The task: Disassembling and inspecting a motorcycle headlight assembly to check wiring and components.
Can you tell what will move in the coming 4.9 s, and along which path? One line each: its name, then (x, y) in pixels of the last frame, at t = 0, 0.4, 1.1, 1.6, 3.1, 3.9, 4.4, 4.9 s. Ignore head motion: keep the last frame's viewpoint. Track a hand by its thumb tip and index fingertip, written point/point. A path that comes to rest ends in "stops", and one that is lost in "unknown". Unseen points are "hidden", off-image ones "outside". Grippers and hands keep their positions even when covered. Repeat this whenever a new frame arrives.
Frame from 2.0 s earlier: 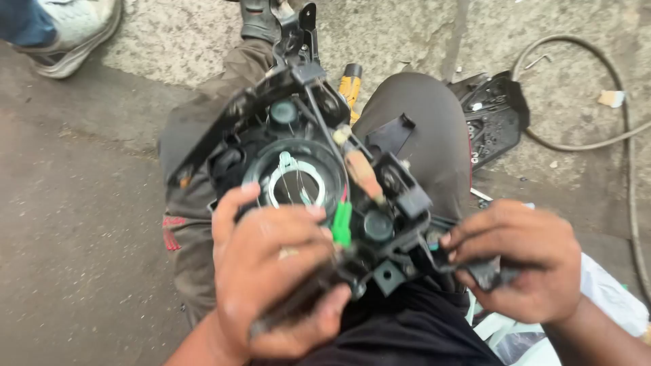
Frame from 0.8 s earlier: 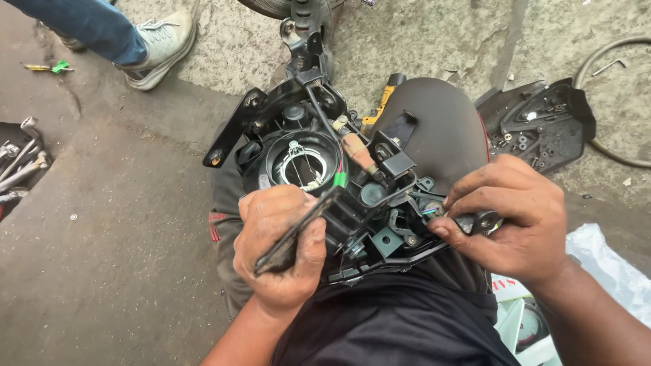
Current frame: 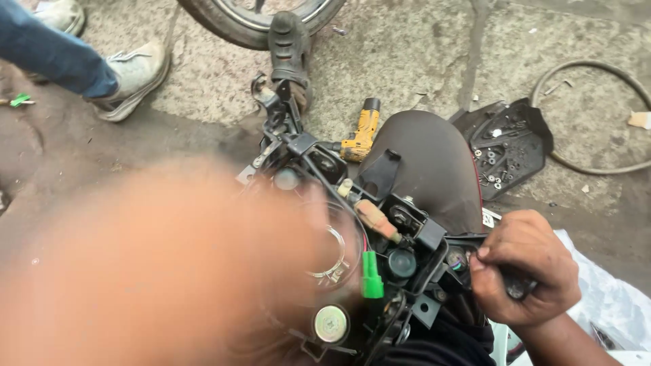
black motorcycle headlight assembly: (341, 249) (348, 240) (303, 250) (342, 245) (337, 253) (344, 253) (342, 251) (349, 253)
black metal mounting bracket: (427, 266) (438, 255) (394, 196) (428, 211) (425, 220) (436, 233) (426, 213) (434, 219)
left hand: (299, 309)/(332, 270) (290, 161)/(304, 134) (268, 204)/(240, 210) (363, 176)/(359, 182) (350, 159)/(349, 171) (380, 239)/(364, 180) (391, 213)/(396, 182) (388, 196)/(391, 187)
right hand: (486, 249)/(498, 244) (504, 223)/(513, 220) (408, 156)/(403, 127) (451, 154)/(456, 131) (455, 181)/(457, 137) (483, 196)/(484, 145) (469, 185)/(482, 128) (474, 345)/(466, 309)

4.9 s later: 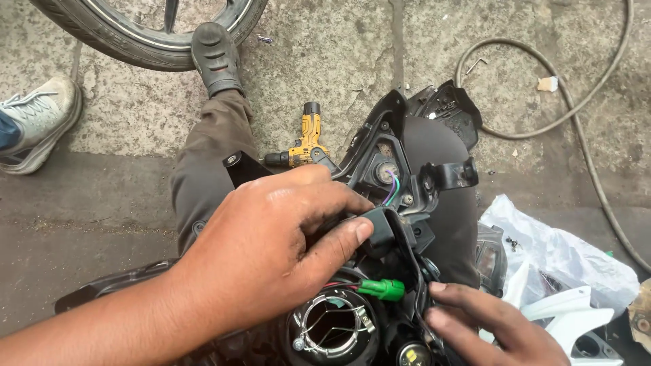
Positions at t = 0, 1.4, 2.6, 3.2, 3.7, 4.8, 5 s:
black motorcycle headlight assembly: (325, 290) (325, 298) (319, 289) (313, 286) (306, 283) (305, 283) (305, 300)
black metal mounting bracket: (407, 234) (418, 236) (403, 224) (398, 223) (388, 217) (382, 216) (378, 235)
left hand: (366, 232)/(364, 217) (354, 237)/(365, 223) (346, 220)/(346, 217) (342, 212)/(346, 210) (360, 199)/(323, 211) (351, 188)/(324, 215) (349, 213)/(322, 232)
right hand: (459, 345)/(447, 313) (461, 335)/(457, 305) (437, 329)/(440, 259) (431, 329)/(423, 256) (437, 325)/(418, 235) (433, 322)/(413, 225) outside/(428, 241)

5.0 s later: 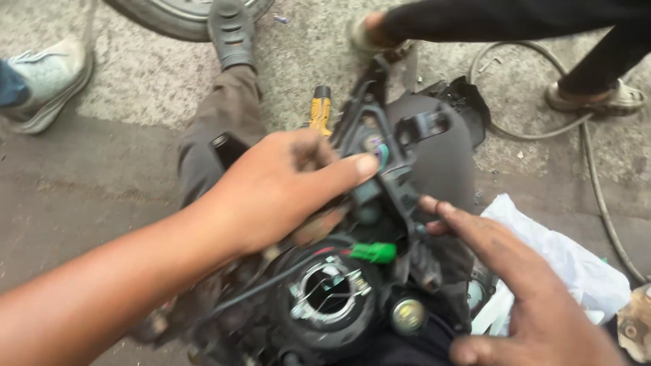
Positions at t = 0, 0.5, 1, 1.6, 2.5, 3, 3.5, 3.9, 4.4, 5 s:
black motorcycle headlight assembly: (315, 259) (317, 265) (295, 277) (288, 264) (280, 264) (312, 275) (231, 252) (247, 281) stops
black metal mounting bracket: (395, 193) (367, 242) (351, 247) (395, 189) (422, 184) (460, 205) (525, 190) (397, 95) (356, 89) (472, 121)
left hand: (369, 166)/(339, 190) (314, 212)/(295, 208) (311, 202)/(295, 199) (318, 170)/(320, 163) (310, 141)/(319, 174) (319, 161)/(336, 179) (305, 138)/(331, 146) (286, 77)/(300, 103) (234, 37)/(234, 83) (264, 55)/(275, 92)
right hand: (443, 344)/(441, 209) (457, 328)/(420, 283) (419, 340)/(432, 344) (448, 315)/(441, 274) (433, 286)/(438, 252) (430, 226)/(435, 205) (461, 207)/(496, 173) (417, 104)/(493, 50) (419, 120)/(449, 31) (537, 214)/(552, 177)

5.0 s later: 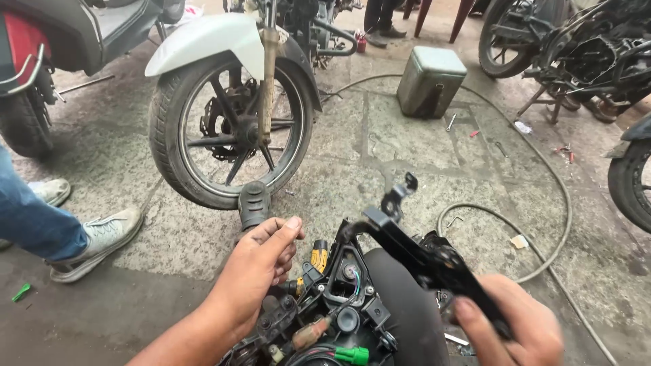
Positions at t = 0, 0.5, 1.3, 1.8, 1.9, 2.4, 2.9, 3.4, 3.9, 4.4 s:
black motorcycle headlight assembly: (320, 336) (320, 336) (288, 338) (295, 335) (295, 333) (298, 333) (302, 332) (307, 347) (309, 339) (312, 339)
black metal mounting bracket: (412, 249) (393, 284) (356, 286) (357, 284) (354, 284) (361, 284) (364, 276) (396, 284) (378, 285) (376, 286)
left hand: (293, 223)/(297, 241) (307, 213)/(314, 231) (337, 276)/(295, 302) (322, 294)/(297, 291) (317, 296)/(293, 293) (325, 286)/(295, 292) (333, 277)/(299, 301) (313, 298)/(315, 279) (322, 270)/(312, 285) (329, 279)/(297, 295)
right hand: (461, 301)/(463, 278) (460, 351)/(466, 321) (399, 337)/(399, 307) (398, 348)/(402, 322) (397, 347)/(400, 323) (399, 352)/(405, 328) (406, 350)/(402, 312) outside/(427, 332) (428, 361)/(420, 321) (418, 364)/(415, 326)

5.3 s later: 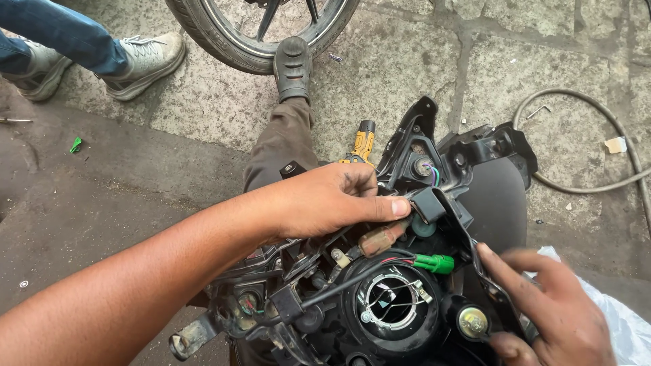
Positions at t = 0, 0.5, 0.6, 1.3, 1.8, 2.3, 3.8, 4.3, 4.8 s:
black motorcycle headlight assembly: (371, 269) (372, 276) (373, 274) (383, 274) (383, 278) (348, 273) (395, 275) (398, 277) (390, 275)
black metal mounting bracket: (453, 219) (448, 219) (446, 216) (443, 204) (443, 201) (408, 224) (445, 222) (444, 223) (434, 218)
left hand: (403, 208)/(368, 216) (405, 214)/(389, 234) (401, 212)/(380, 234) (400, 222)/(359, 240) (411, 231)/(362, 240) (418, 290)/(374, 257) (419, 272)/(371, 262) (416, 269)/(376, 257) (421, 277)/(369, 262)
right hand: (479, 331)/(486, 256) (484, 300)/(479, 244) (485, 296)/(479, 241) (483, 272)/(471, 217) (474, 241)/(464, 176) (379, 197)/(344, 182) (441, 266)/(423, 163) (442, 270)/(431, 155) (441, 266)/(421, 146)

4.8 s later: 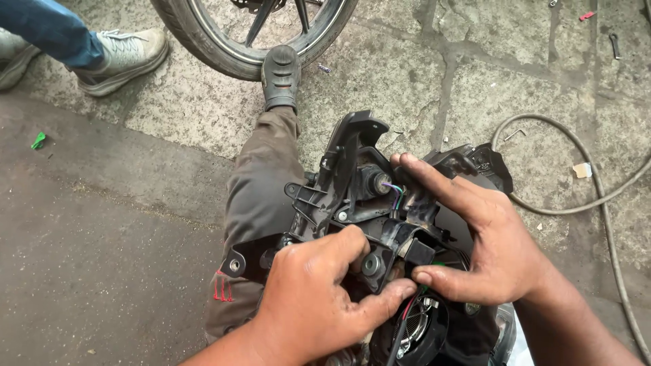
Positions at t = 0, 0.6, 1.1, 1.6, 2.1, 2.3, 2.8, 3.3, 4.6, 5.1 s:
black metal mounting bracket: (422, 229) (419, 226) (427, 227) (422, 229) (420, 229) (422, 227) (417, 227) (413, 232) stops
small silver bolt: hidden (301, 236) (296, 254) (333, 257) (364, 255) (365, 254) (366, 254) (358, 264) stops
left hand: (409, 289)/(356, 272) (314, 234)/(311, 168) (302, 275)/(300, 198) (342, 264)/(354, 252) (357, 261)/(358, 251) (356, 259)/(358, 250) (361, 259)/(358, 252) (352, 274)/(352, 258) (355, 264)/(351, 256) (353, 270)/(361, 254)
right hand: (427, 278)/(412, 154) (427, 270)/(412, 151) (437, 270)/(410, 150) (428, 270)/(403, 149) (427, 270)/(404, 150) (427, 269)/(406, 147) (422, 270)/(399, 147) (417, 277)/(380, 160) (434, 255)/(370, 210) (429, 256)/(365, 210)

